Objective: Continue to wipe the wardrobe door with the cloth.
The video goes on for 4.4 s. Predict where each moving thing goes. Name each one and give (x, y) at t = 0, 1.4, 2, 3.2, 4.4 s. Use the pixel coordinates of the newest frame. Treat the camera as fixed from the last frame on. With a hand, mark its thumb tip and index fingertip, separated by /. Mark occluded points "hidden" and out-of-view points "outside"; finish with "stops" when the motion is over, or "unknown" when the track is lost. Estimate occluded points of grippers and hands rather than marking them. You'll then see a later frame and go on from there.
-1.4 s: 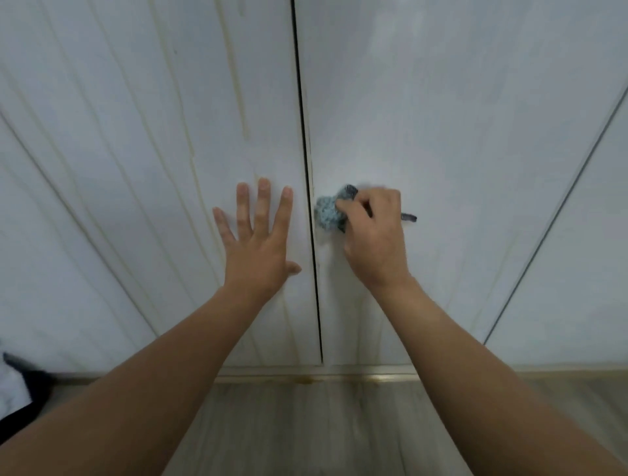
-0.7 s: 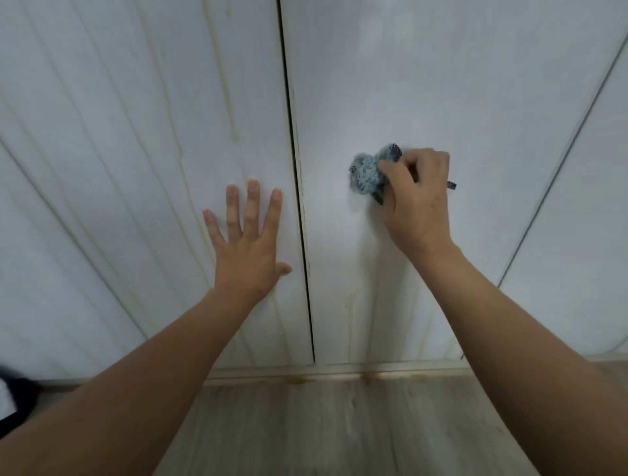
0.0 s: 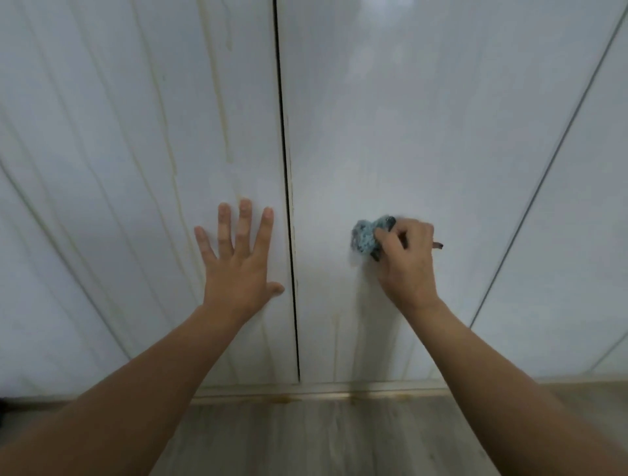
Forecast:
blue-green cleaning cloth: (371, 237) (400, 300) (425, 291) (448, 323) (411, 324)
right hand: (396, 234)/(387, 231) (417, 301)/(411, 299) (449, 296)/(442, 289) (455, 334)/(457, 326) (421, 328)/(426, 321)

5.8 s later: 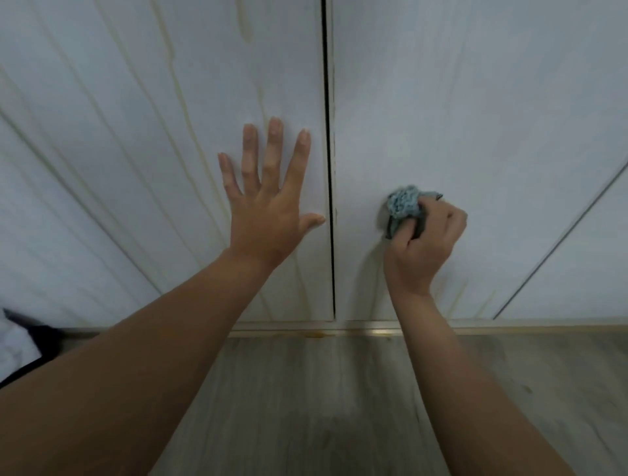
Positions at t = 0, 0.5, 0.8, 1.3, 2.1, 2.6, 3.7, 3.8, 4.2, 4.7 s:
blue-green cleaning cloth: (405, 208) (354, 226) (339, 283) (337, 271) (415, 285) (436, 298) (487, 312) (497, 313) (487, 314) (470, 317)
left hand: (326, 217)/(295, 131) (305, 245)/(297, 161) (315, 243)/(297, 161) (320, 241)/(298, 162) (334, 243)/(294, 162) (331, 246)/(295, 163) (332, 243)/(294, 161) (331, 243)/(294, 162) stops
right hand: (419, 221)/(420, 201) (373, 221)/(365, 222) (350, 277)/(343, 275) (345, 264)/(340, 264) (434, 279)/(429, 278) (453, 300)/(451, 293) (498, 315)/(498, 307) (502, 314)/(512, 313) (490, 319)/(491, 319) (472, 324)/(475, 320)

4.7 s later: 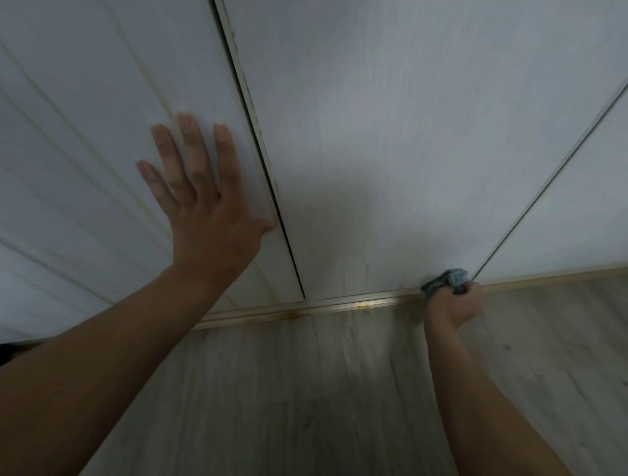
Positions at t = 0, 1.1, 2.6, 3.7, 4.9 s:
blue-green cleaning cloth: (447, 282) (406, 292) (369, 297) (346, 289) (451, 299)
left hand: (281, 220)/(207, 129) (284, 220)/(211, 130) (284, 220)/(212, 133) (284, 219)/(215, 134) (275, 246)/(235, 166)
right hand: (450, 289)/(453, 284) (415, 301)/(417, 290) (373, 304)/(378, 295) (354, 294)/(355, 283) (461, 300)/(461, 297)

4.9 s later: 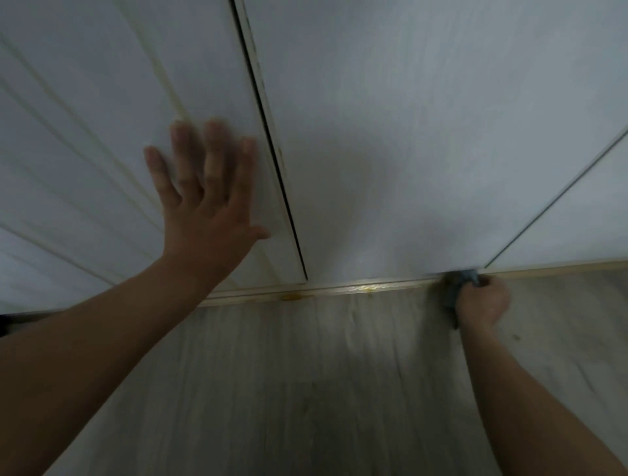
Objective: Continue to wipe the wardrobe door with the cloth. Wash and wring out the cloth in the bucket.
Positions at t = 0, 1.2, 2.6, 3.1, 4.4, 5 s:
blue-green cleaning cloth: (460, 286) (318, 300) (316, 295) (578, 329) hidden hidden
left hand: (277, 225)/(233, 129) (272, 230)/(234, 130) (266, 229)/(239, 136) (418, 281)/(390, 237) unknown
right hand: (471, 288)/(471, 285) (313, 313)/(317, 310) (322, 297)/(315, 291) (603, 336)/(560, 299) unknown

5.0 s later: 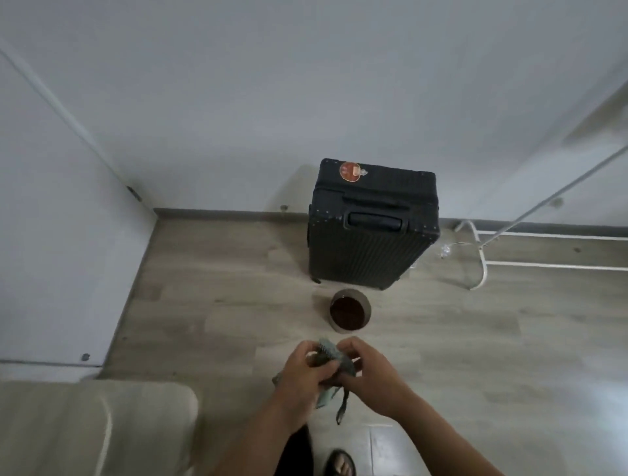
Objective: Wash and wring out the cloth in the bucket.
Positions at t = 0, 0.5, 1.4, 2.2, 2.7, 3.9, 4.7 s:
blue-green cleaning cloth: (330, 368) (347, 298) hidden (350, 309) (343, 309) (346, 304) (351, 303)
left hand: (334, 367)/(327, 355) (333, 305)/(334, 301) (328, 281)/(333, 281) (344, 302)/(346, 294) (349, 303)/(344, 304) (343, 311)/(340, 313) (336, 300)/(339, 297)
right hand: (335, 376)/(335, 358) (367, 300)/(357, 295) (343, 318)/(341, 316) (346, 297)/(342, 297) (353, 310)/(341, 299) (354, 317)/(348, 309) (367, 295)/(367, 293)

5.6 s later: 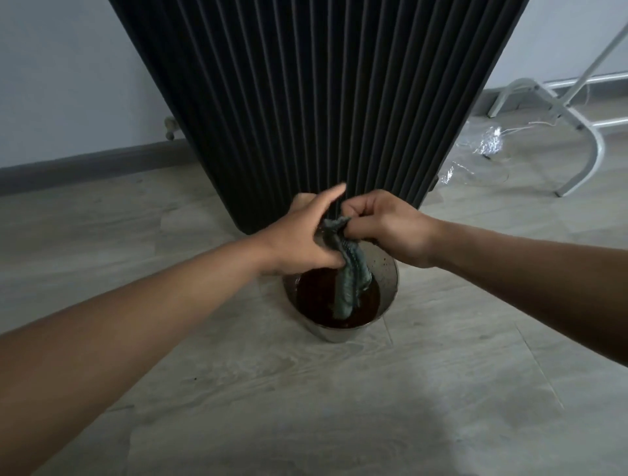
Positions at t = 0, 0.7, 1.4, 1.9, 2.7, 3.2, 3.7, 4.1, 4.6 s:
blue-green cleaning cloth: (347, 265) (326, 247) (323, 266) (333, 284) (359, 249) (327, 260) (337, 283) (340, 287) hidden
left hand: (347, 261)/(349, 195) (314, 222)/(316, 221) (331, 289)/(346, 262) (326, 295)/(345, 283) (313, 253)/(323, 253) (307, 278)/(325, 249) (322, 281)/(346, 242) (339, 240)/(328, 249) (322, 265)/(320, 269)
right hand: (342, 236)/(358, 235) (338, 230)/(314, 260) (331, 241)/(322, 251) (338, 244)/(331, 262) (338, 238)/(331, 250) (330, 268)/(330, 280) (326, 278)/(318, 287) (313, 297)/(301, 316) (329, 282)/(337, 280)

